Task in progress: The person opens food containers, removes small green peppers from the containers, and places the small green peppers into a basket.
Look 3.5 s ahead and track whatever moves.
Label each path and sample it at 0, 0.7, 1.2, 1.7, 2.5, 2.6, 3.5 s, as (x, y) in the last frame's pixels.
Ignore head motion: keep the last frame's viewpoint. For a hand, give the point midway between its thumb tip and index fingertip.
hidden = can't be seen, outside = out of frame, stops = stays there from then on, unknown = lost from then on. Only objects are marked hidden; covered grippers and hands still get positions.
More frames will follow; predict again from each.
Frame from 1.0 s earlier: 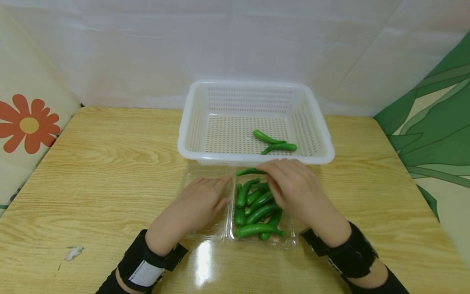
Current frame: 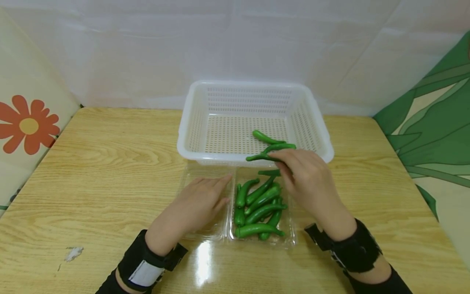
pair of thin green peppers: (269, 165) (279, 161) (262, 170) (259, 177) stops
right hand: (284, 158) (295, 151) (278, 165) (275, 176) (276, 183) stops

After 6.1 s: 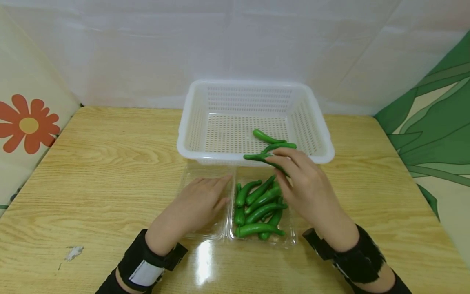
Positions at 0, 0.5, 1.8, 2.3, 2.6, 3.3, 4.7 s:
pair of thin green peppers: (266, 161) (271, 155) (276, 153) (277, 153) (278, 152) hidden (285, 152)
right hand: (281, 165) (287, 159) (291, 156) (290, 156) (291, 155) (295, 153) (304, 150)

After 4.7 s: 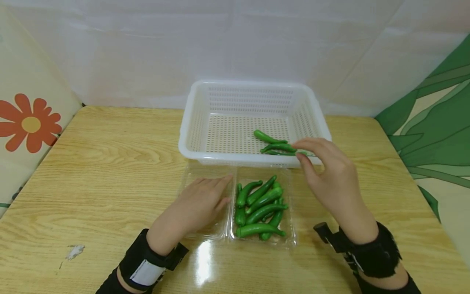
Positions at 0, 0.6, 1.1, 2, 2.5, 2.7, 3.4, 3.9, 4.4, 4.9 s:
right hand: (305, 150) (287, 168) (274, 181) (271, 199) (269, 205) (269, 208) (271, 214) (272, 215) (272, 211) (275, 208)

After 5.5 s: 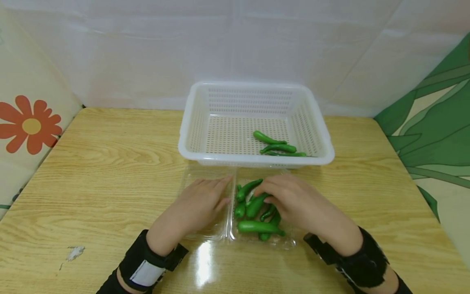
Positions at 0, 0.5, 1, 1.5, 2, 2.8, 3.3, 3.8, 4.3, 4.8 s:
pair of thick green peppers: (259, 216) (259, 211) (260, 204) (261, 198) (261, 192) (260, 187) (259, 186) (258, 188) stops
right hand: (271, 199) (273, 194) (275, 186) (276, 181) (276, 177) (278, 173) (274, 178) (269, 184) (267, 188) (265, 193)

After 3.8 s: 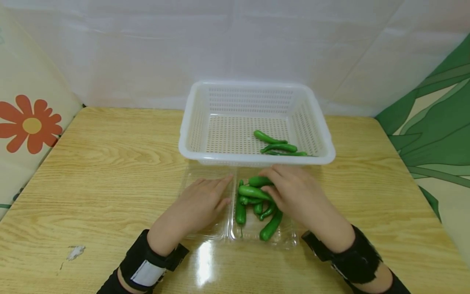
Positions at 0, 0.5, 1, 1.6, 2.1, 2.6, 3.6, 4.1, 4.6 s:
pair of thick green peppers: (258, 188) (258, 189) (258, 191) (258, 190) (258, 189) (257, 188) (256, 181) (255, 178) (256, 177)
right hand: (270, 184) (267, 187) (265, 192) (266, 192) (265, 191) (263, 189) (262, 182) stops

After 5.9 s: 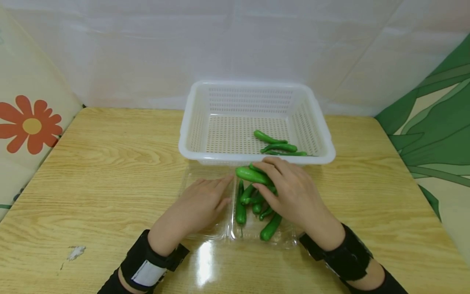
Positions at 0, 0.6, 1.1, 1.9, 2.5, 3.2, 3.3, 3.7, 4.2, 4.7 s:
pair of thick green peppers: (257, 174) (257, 172) (260, 169) (267, 163) (274, 158) (279, 156) (279, 156) (283, 154) (286, 153) (287, 151)

